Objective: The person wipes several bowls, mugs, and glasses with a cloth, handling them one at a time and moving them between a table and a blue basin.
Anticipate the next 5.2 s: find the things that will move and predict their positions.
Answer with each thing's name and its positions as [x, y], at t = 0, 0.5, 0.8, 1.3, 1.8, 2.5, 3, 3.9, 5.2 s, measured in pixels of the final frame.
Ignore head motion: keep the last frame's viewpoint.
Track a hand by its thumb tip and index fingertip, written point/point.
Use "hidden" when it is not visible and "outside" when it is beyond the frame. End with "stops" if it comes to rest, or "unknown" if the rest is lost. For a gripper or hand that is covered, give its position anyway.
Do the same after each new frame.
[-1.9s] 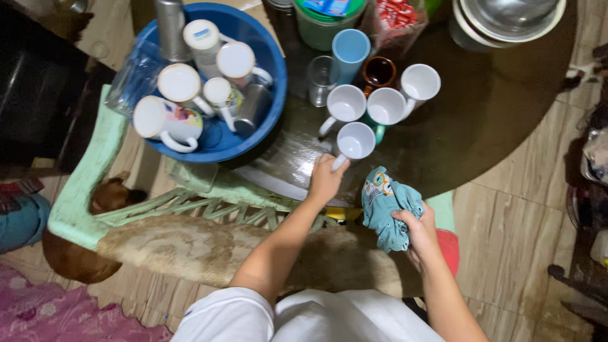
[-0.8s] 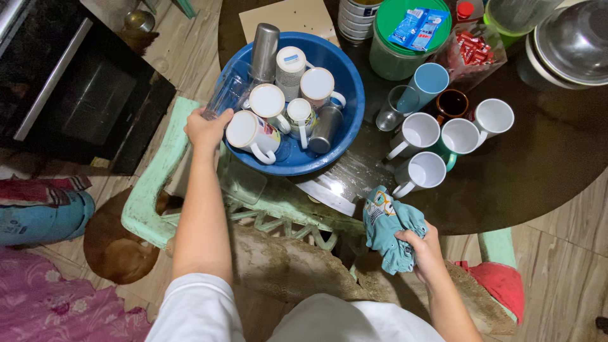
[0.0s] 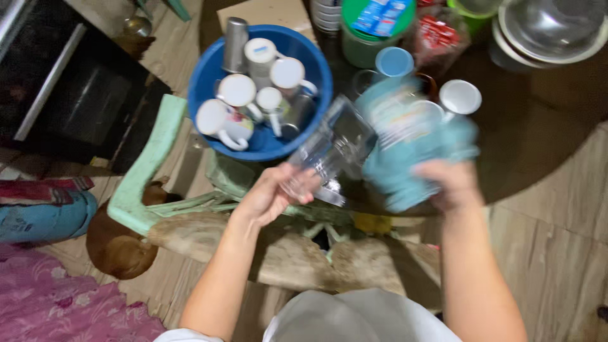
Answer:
teal printed cloth: [410, 144] [448, 237] [456, 219] [419, 266] [408, 258] [435, 201] [420, 186] [443, 213] [376, 235]
tall clear faceted glass: [330, 149] [399, 224] [402, 219] [365, 247] [361, 235] [366, 190] [372, 199] [374, 210] [338, 188]
left hand: [286, 165]/[303, 166] [382, 251]/[388, 202] [367, 242]/[392, 196] [341, 276]/[368, 231] [332, 254]/[357, 221] [355, 212]/[367, 196] [373, 218]/[380, 199] [361, 242]/[357, 196] [318, 178]/[335, 162]
right hand: [416, 167]/[421, 131] [443, 238]/[411, 207] [481, 207]/[456, 192] [437, 300]/[416, 245] [416, 260]/[376, 234] [454, 215]/[438, 181] [419, 197]/[420, 166] [450, 208]/[416, 183] [382, 259]/[378, 221]

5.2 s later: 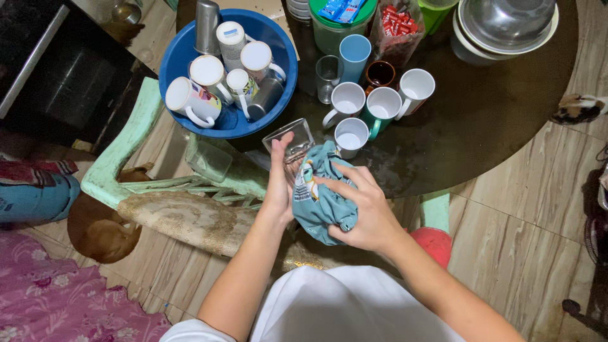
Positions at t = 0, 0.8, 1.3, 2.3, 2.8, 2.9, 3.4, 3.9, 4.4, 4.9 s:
teal printed cloth: [322, 193] [381, 161] [359, 189] [400, 177] [402, 155] [398, 159] [373, 195] [375, 204] [350, 158] [352, 166]
tall clear faceted glass: [295, 155] [304, 159] [297, 160] [324, 162] [302, 147] [301, 150] [308, 169] [310, 177] [302, 152] [293, 152]
left hand: [273, 141]/[295, 132] [263, 136]/[299, 120] [267, 134]/[294, 130] [315, 188]/[338, 138] [320, 163]/[326, 121] [319, 168]/[329, 126] [304, 191]/[327, 154] [304, 198]/[329, 163] [325, 161]/[309, 128] [313, 161]/[295, 126]
right hand: [331, 219]/[321, 177] [382, 176]/[378, 152] [357, 202]/[361, 176] [402, 175]/[380, 169] [427, 163]/[398, 139] [423, 162]/[389, 145] [382, 197]/[355, 186] [382, 204]/[356, 195] [356, 192]/[342, 150] [359, 194]/[339, 152]

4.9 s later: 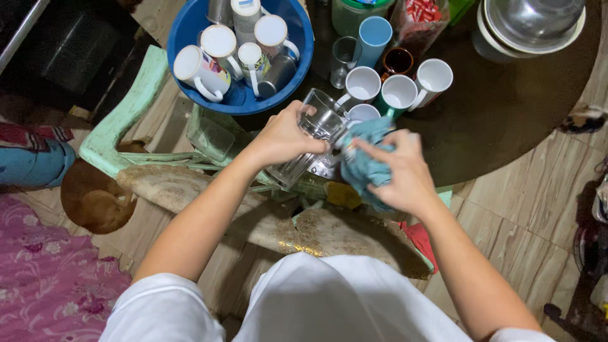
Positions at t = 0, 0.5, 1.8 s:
teal printed cloth: [366, 160] [348, 147] [337, 187]
left hand: [327, 150]/[311, 111] [332, 149]/[309, 108] [301, 100]/[321, 109]
right hand: [370, 189]/[355, 143] [340, 180]/[333, 139] [349, 185]/[326, 182]

